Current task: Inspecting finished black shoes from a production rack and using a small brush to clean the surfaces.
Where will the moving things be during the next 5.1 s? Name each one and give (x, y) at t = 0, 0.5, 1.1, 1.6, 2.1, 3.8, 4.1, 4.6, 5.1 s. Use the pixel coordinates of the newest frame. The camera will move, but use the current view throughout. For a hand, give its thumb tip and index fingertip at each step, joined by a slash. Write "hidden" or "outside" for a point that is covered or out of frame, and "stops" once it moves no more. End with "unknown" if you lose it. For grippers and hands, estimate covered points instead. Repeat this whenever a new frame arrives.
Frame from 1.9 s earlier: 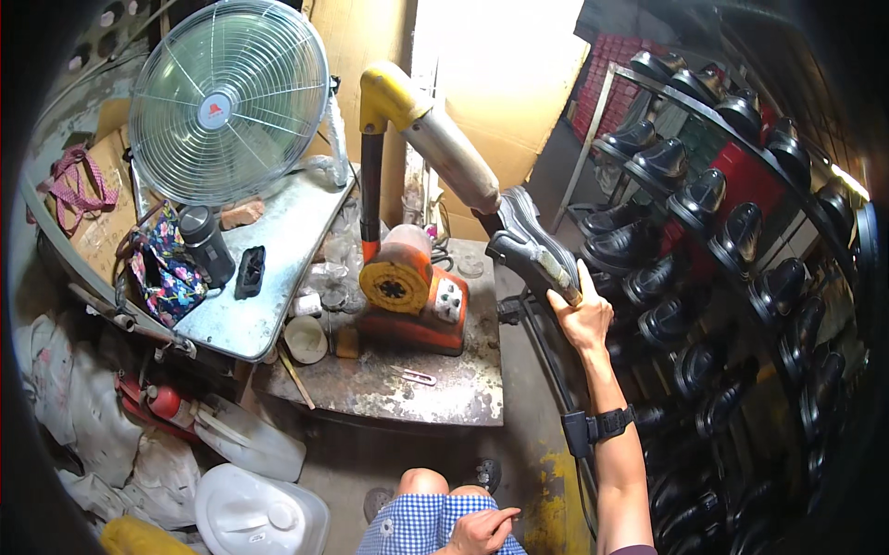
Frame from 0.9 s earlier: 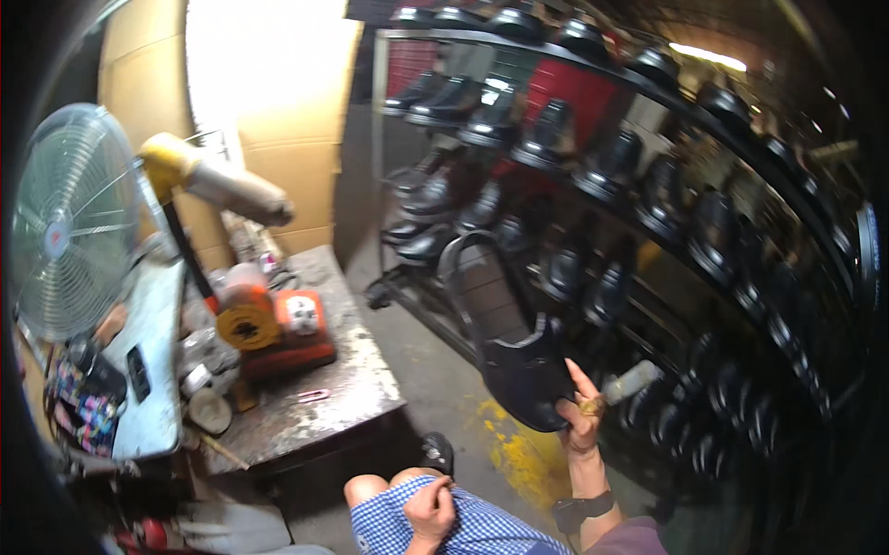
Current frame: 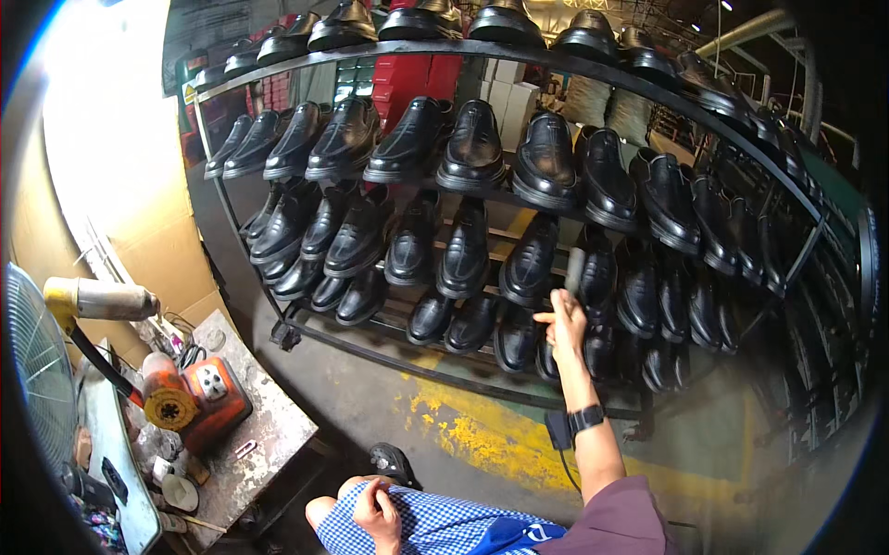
small wooden-handled brush: (572, 277) (624, 298) hidden hidden hidden hidden (492, 402) (622, 395) (633, 295)
black leather loafer: (597, 271) (595, 277) (567, 292) (503, 356) (482, 372) (405, 369) (400, 374) (568, 314) (597, 277)
left hand: (376, 489)/(379, 481) (382, 486)/(386, 479) outside unknown
right hand: (557, 292)/(557, 298) (603, 295)/(604, 301) (564, 376)/(529, 382) (498, 428)/(467, 435) (475, 451)/(451, 452) (470, 443)/(459, 432) (476, 433)/(457, 433) (569, 395)/(591, 372) (598, 304)/(610, 305)

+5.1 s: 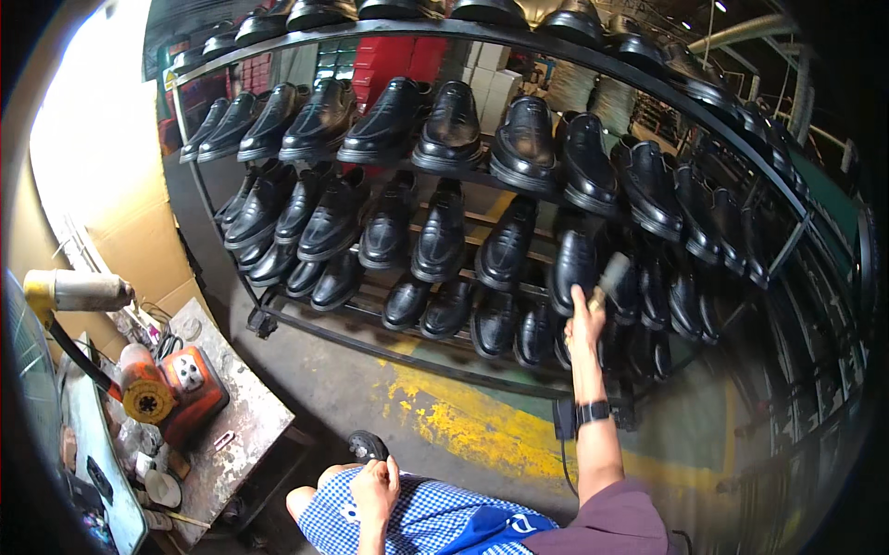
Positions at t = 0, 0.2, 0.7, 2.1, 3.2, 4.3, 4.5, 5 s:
small wooden-handled brush: (608, 282) (605, 289) (658, 311) (390, 464) (385, 469) (388, 461) stops
black leather loafer: (624, 289) (624, 289) (614, 274) (329, 475) (330, 477) (335, 476) (336, 477) (345, 474)
left hand: (390, 459)/(385, 478) (389, 459)/(385, 478) (390, 458)/(386, 476) (334, 454)/(342, 443) (333, 461)/(344, 448) stops
right hand: (574, 291)/(586, 292) (591, 300)/(595, 304) (630, 303)/(627, 312) (426, 461)/(409, 453) (419, 459)/(402, 452) (422, 459)/(406, 452) stops

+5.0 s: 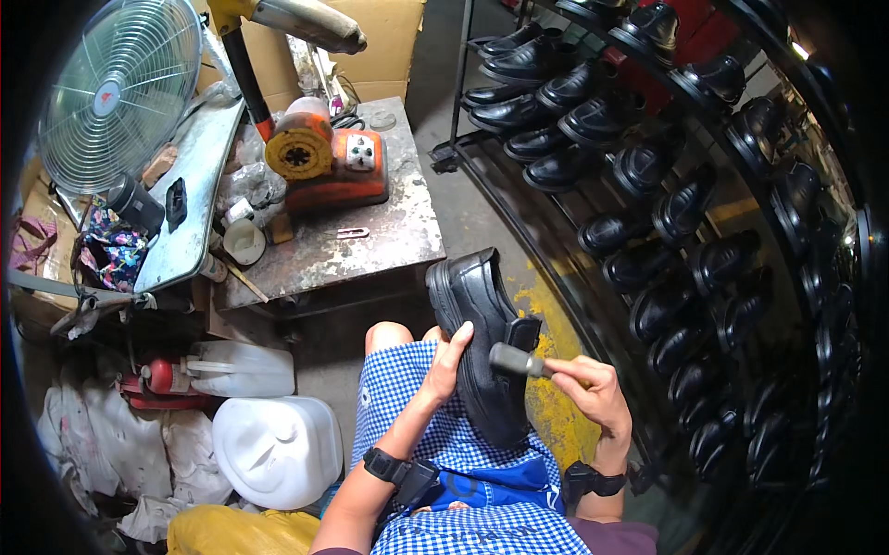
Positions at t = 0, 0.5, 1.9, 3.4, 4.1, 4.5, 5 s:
small wooden-handled brush: (526, 364) (533, 342) (634, 369) (756, 440) (712, 413) (680, 394) (632, 387)
black leather loafer: (483, 345) (481, 345) (555, 336) (758, 355) stops
black leather loafer: hidden hidden (770, 398) (770, 398) (745, 406) (586, 348) (523, 364)
left hand: (463, 326)/(478, 322) (460, 324)/(476, 325) (453, 324)/(486, 318) (510, 357)/(514, 348) (514, 363)/(519, 354) (468, 318)/(494, 303) (417, 328)/(455, 322)
right hand: (557, 383)/(552, 365) (557, 373)/(552, 355) (587, 412)/(581, 366) (759, 419)/(747, 419) (690, 452)/(679, 434) (636, 423)/(640, 388) (587, 420)/(599, 376)

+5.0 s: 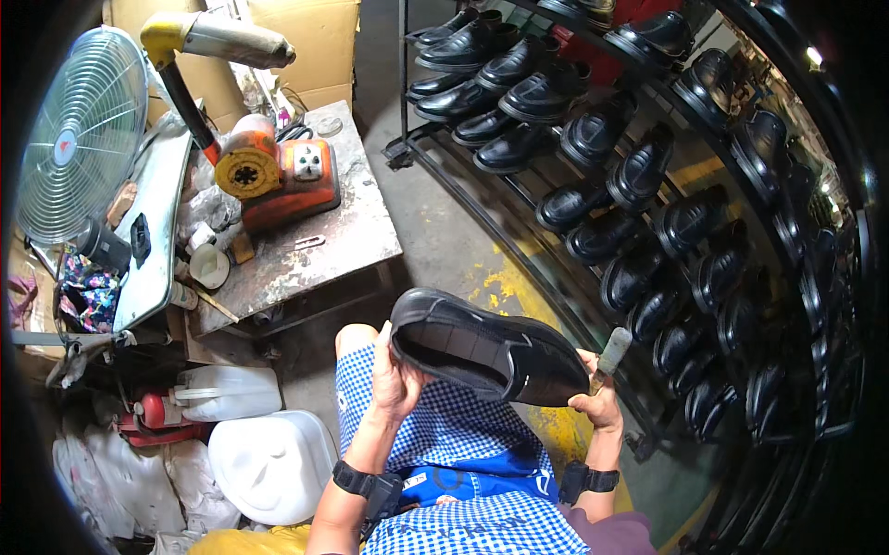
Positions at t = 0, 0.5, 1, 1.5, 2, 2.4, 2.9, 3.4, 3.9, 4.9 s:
small wooden-handled brush: (608, 361) (676, 369) (689, 466) (755, 402) (756, 439) (752, 432) (708, 409) (632, 370) (561, 362) (663, 458)
black leather loafer: (486, 351) (603, 289) (739, 398) (754, 351) stops
black leather loafer: (764, 402) (764, 402) (764, 402) (764, 402) (772, 384) (770, 381) (742, 406) (565, 311) (459, 327) (737, 380)
left hand: (378, 327)/(415, 316) (454, 322)/(471, 314) (489, 357)/(496, 347) (488, 355)/(493, 345) unknown
right hand: (565, 399)/(574, 353) (642, 381)/(638, 366) (702, 447)/(692, 446) (753, 393)/(730, 397) (763, 411)/(744, 426) (754, 409)/(742, 406) (686, 453)/(680, 430) (594, 400)/(591, 367) (513, 391)/(530, 344) (683, 426)/(676, 407)

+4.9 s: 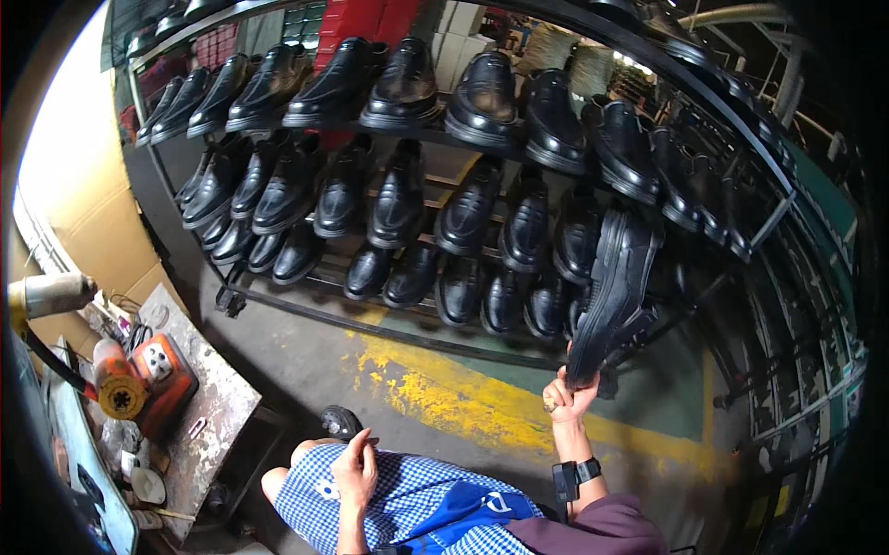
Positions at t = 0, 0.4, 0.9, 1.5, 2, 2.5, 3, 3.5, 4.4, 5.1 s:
small wooden-handled brush: (604, 399) (647, 391) (685, 286) (699, 308) (701, 323) (655, 333) (584, 346) (483, 356) (441, 376) (571, 326)
black leather loafer: (613, 296) (656, 319) (658, 262) (657, 269) stops
black leather loafer: (685, 270) (685, 270) (685, 270) (686, 275) (684, 276) (690, 286) (646, 305) (359, 398) (306, 446) (464, 282)
left hand: (367, 444)/(367, 431) (365, 443)/(366, 429) (367, 443)/(366, 428) (366, 443)/(365, 429) (369, 445)/(365, 429) (372, 446)/(367, 432) (378, 446)/(373, 431) (353, 444)/(354, 430) (279, 471)/(293, 448) (320, 438)/(329, 427)
right hand: (598, 363)/(574, 358) (646, 376)/(635, 375) (667, 284)/(662, 291) (695, 290)/(679, 305) (689, 299)/(677, 310) (686, 323)/(672, 317) (631, 369)/(611, 362) (467, 393)/(458, 388) (426, 434)/(417, 399) (554, 346)/(534, 349)

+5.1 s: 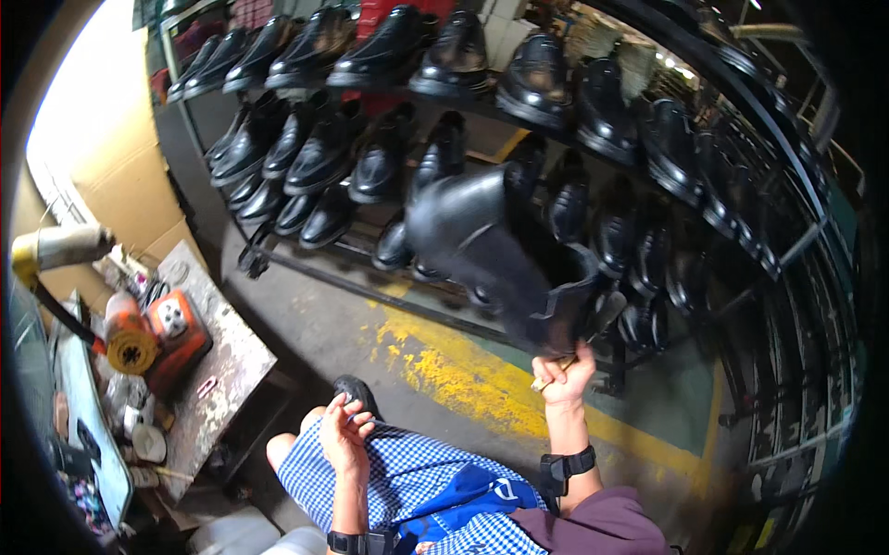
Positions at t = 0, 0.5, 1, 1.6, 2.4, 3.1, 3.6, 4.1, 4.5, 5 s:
small wooden-handled brush: (600, 319) (663, 377) (690, 365) (712, 354) (644, 307) (416, 334) (411, 347) (389, 361) (263, 407) (200, 435)
black leather loafer: (503, 261) (663, 292) (707, 339) (715, 295) (708, 284) hidden hidden hidden hidden hidden
left hand: (331, 408)/(341, 397) (391, 414)/(389, 405) (393, 417)/(390, 407) (393, 419)/(390, 409) (400, 422)/(397, 411) (402, 418)/(399, 404) (413, 423)/(409, 411) (415, 421)/(406, 415) (300, 446)/(307, 442) (226, 460)/(237, 455)
right hand: (580, 338)/(561, 338) (668, 366)/(658, 360) (685, 392)/(676, 378) (713, 320)/(702, 325) (626, 306)/(623, 308) (415, 363)/(399, 364) (407, 371)/(389, 378) (390, 388)/(371, 394) (374, 413)/(356, 396) (359, 456)/(338, 428)

